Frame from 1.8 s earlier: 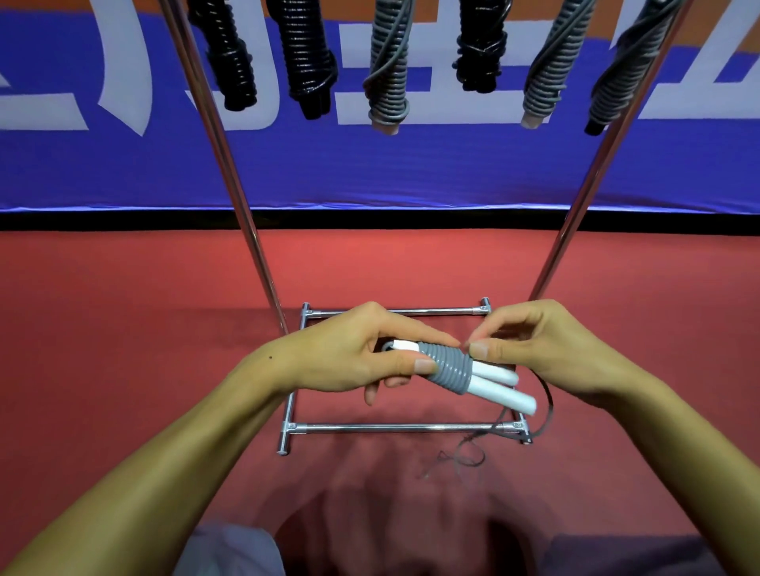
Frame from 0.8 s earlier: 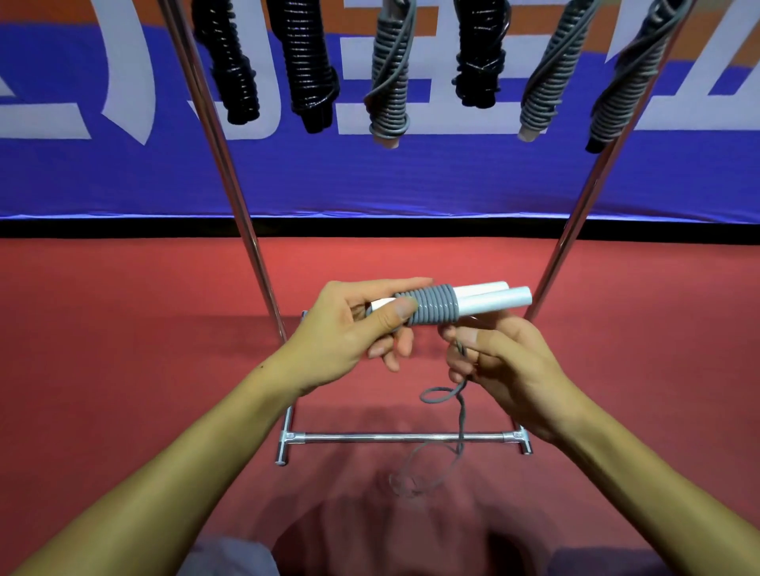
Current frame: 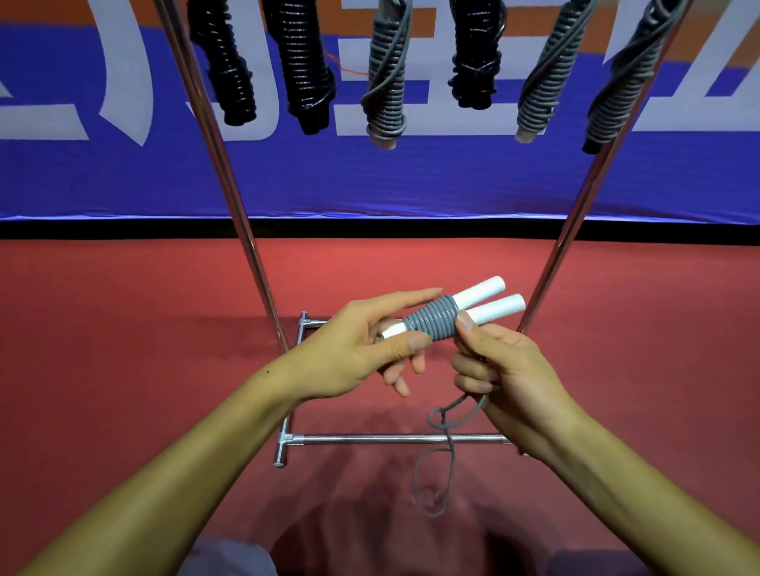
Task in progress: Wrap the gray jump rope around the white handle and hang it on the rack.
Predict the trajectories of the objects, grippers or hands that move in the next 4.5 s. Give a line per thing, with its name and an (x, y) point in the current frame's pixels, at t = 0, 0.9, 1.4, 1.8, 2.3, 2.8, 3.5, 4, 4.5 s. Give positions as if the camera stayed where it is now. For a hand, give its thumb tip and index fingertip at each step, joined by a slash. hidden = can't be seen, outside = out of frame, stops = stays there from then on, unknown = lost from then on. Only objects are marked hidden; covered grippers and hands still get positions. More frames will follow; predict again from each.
gray jump rope with white handles: (449, 316) (430, 309) (424, 305) (420, 315) (417, 343) (430, 399) (443, 423) (461, 355) (456, 315)
left hand: (422, 342)/(440, 292) (406, 327)/(426, 280) (404, 322)/(422, 272) (403, 329)/(424, 284) (400, 354)/(431, 321) (406, 404)/(448, 372) (403, 416)/(429, 413) (415, 368)/(448, 348) (424, 337)/(447, 312)
right hand: (455, 317)/(478, 344) (464, 334)/(443, 351) (464, 323)/(448, 339) (444, 343)/(458, 357) (445, 354)/(475, 349) (444, 404)/(468, 378) (438, 387)/(473, 401) (473, 298)/(480, 341) (463, 324)/(451, 323)

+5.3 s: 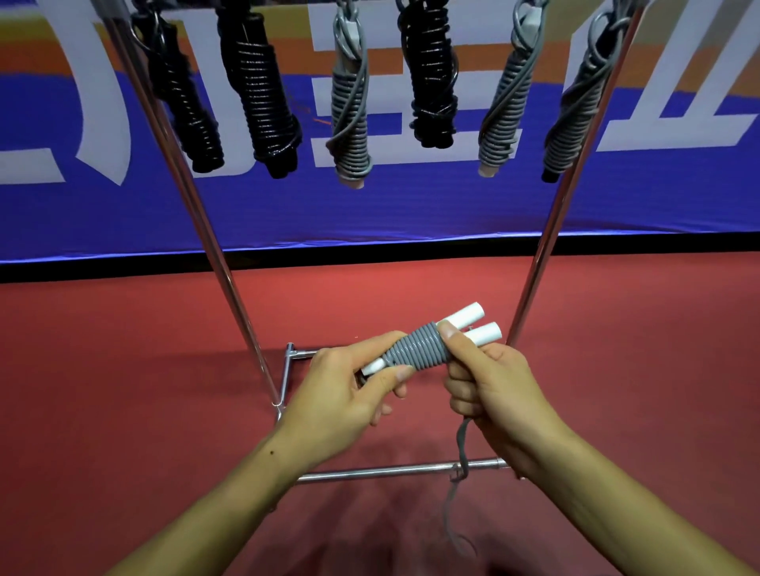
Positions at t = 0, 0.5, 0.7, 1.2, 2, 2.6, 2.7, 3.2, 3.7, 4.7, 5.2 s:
gray jump rope with white handles: (427, 346) (410, 335) (407, 329) (405, 333) (405, 340) (404, 364) (401, 373) (414, 445) (422, 450) (413, 348) (414, 350)
left hand: (402, 367)/(418, 339) (389, 354)/(405, 325) (385, 349)/(403, 321) (384, 350)/(401, 323) (382, 357)/(397, 333) (384, 374)/(396, 369) (380, 382)/(387, 379) (393, 448)/(410, 448) (384, 456)/(422, 440) (388, 365)/(409, 346) (386, 374)/(395, 337)
right hand: (442, 326)/(479, 363) (444, 360)/(438, 354) (442, 353)/(424, 361) (451, 354)/(439, 384) (445, 363)/(449, 396) (444, 389)/(465, 384) (440, 387)/(450, 387) (433, 443)/(454, 419) (441, 423)/(448, 424) (427, 359)/(413, 342) (428, 348)/(431, 361)

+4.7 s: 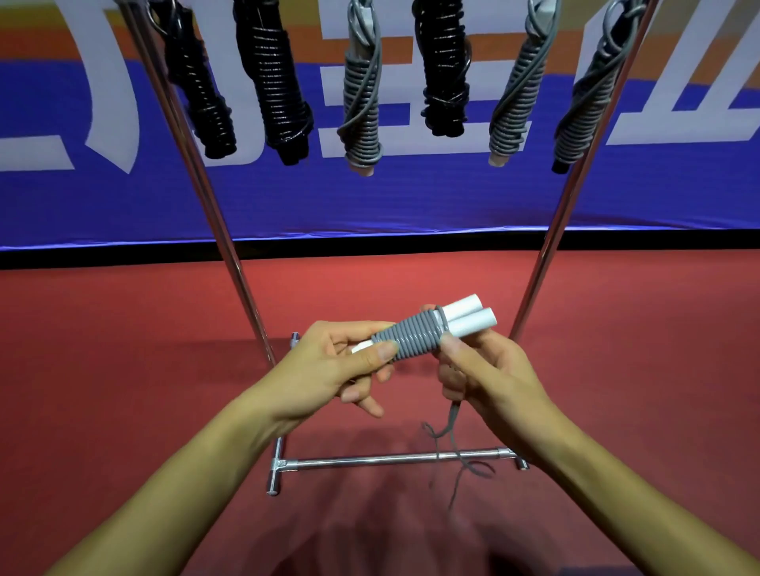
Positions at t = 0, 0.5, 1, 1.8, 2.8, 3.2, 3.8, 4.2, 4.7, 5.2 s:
gray jump rope with white handles: (420, 334) (421, 336) (410, 321) (409, 325) (407, 343) (400, 355) (404, 403) (398, 414) (409, 429) (417, 433)
left hand: (396, 350)/(416, 332) (393, 359)/(403, 324) (388, 337)/(399, 310) (389, 338)/(402, 316) (386, 351)/(389, 349) (383, 364)/(404, 359) (388, 403)/(388, 412) (379, 416)/(389, 421) (383, 430)/(410, 425) (376, 432)/(416, 420)
right hand: (434, 344)/(420, 329) (435, 334)/(437, 347) (432, 344)/(431, 344) (441, 345)/(443, 355) (440, 369)/(461, 373) (439, 374)/(460, 372) (433, 411)/(447, 399) (428, 420)/(437, 405) (435, 432)/(443, 420) (434, 411)/(451, 403)

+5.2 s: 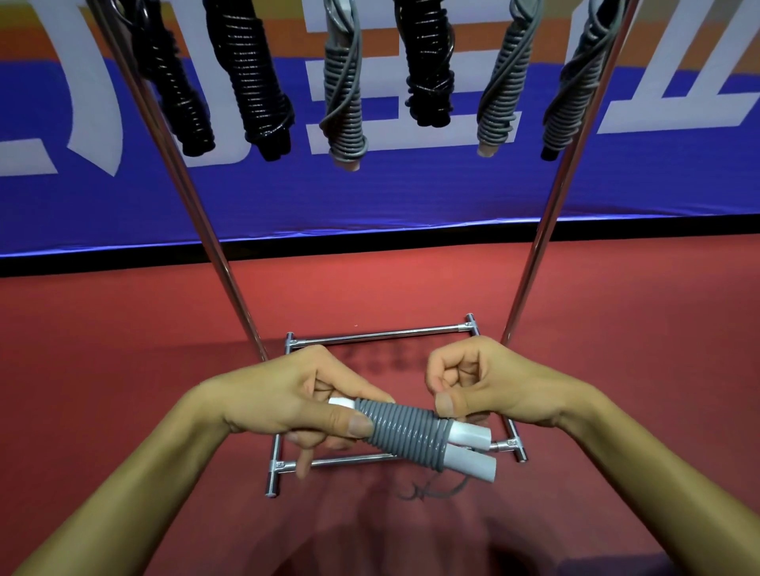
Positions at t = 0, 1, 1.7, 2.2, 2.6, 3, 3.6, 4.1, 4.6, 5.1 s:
gray jump rope with white handles: (410, 433) (402, 317) (404, 314) (384, 311) (385, 315) (386, 338) (388, 373) (401, 419) (412, 426) (403, 386)
left hand: (367, 434)/(409, 420) (368, 327)/(396, 317) (382, 335)/(392, 303) (365, 323)/(378, 301) (368, 326)/(384, 305) (367, 344)/(377, 327) (370, 381)/(390, 372) (376, 417)/(400, 411) (370, 424)/(407, 411) (360, 381)/(394, 369)
right hand: (427, 410)/(444, 402) (438, 342)/(416, 308) (435, 309)/(451, 341) (453, 327)/(449, 337) (460, 338)/(441, 349) (442, 350)/(455, 361) (428, 383)/(430, 365) (450, 420)/(454, 409) (447, 401)/(462, 412) (439, 345)/(448, 355)

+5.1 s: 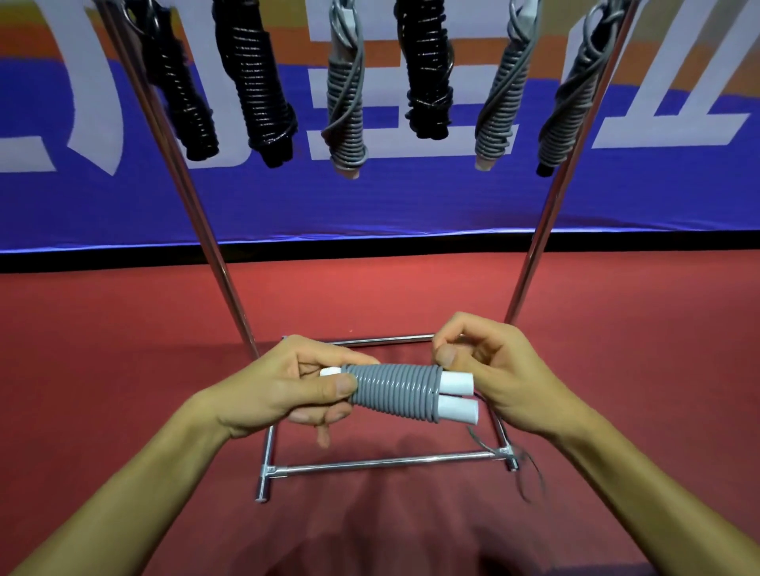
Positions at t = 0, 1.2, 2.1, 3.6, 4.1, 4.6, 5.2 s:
gray jump rope with white handles: (398, 391) (391, 330) (396, 348) (392, 409) (407, 328) (406, 326) (378, 329)
left hand: (355, 385)/(389, 375) (367, 342)/(378, 321) (381, 352)/(377, 355) (342, 411)/(361, 393) (374, 332)/(390, 342) (384, 346)/(388, 324) (362, 336)/(359, 318)
right hand: (433, 351)/(442, 362) (434, 344)/(430, 345) (449, 349)/(463, 348) (438, 382)/(445, 392) (447, 319)/(430, 310) (447, 310)/(461, 337) (446, 343)/(447, 353)

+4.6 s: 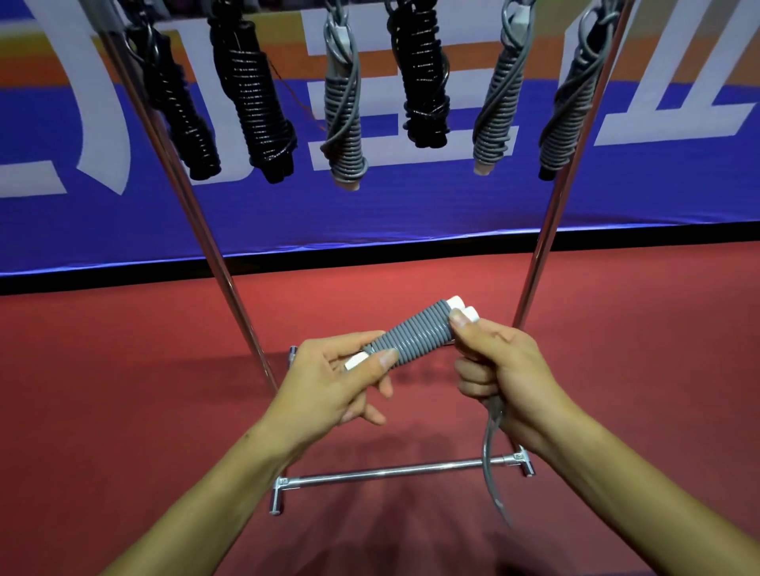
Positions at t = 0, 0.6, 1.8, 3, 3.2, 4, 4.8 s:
gray jump rope with white handles: (412, 336) (385, 339) (389, 387) (404, 408) (410, 374) (488, 330) (495, 327)
left hand: (390, 357)/(394, 334) (369, 347)/(365, 329) (373, 390)/(390, 384) unknown
right hand: (453, 318)/(469, 345) (453, 350)/(455, 361) (436, 394)/(462, 388) (464, 384)/(458, 381) (455, 322)/(463, 348) (462, 302)/(477, 291) (485, 285)/(488, 295)

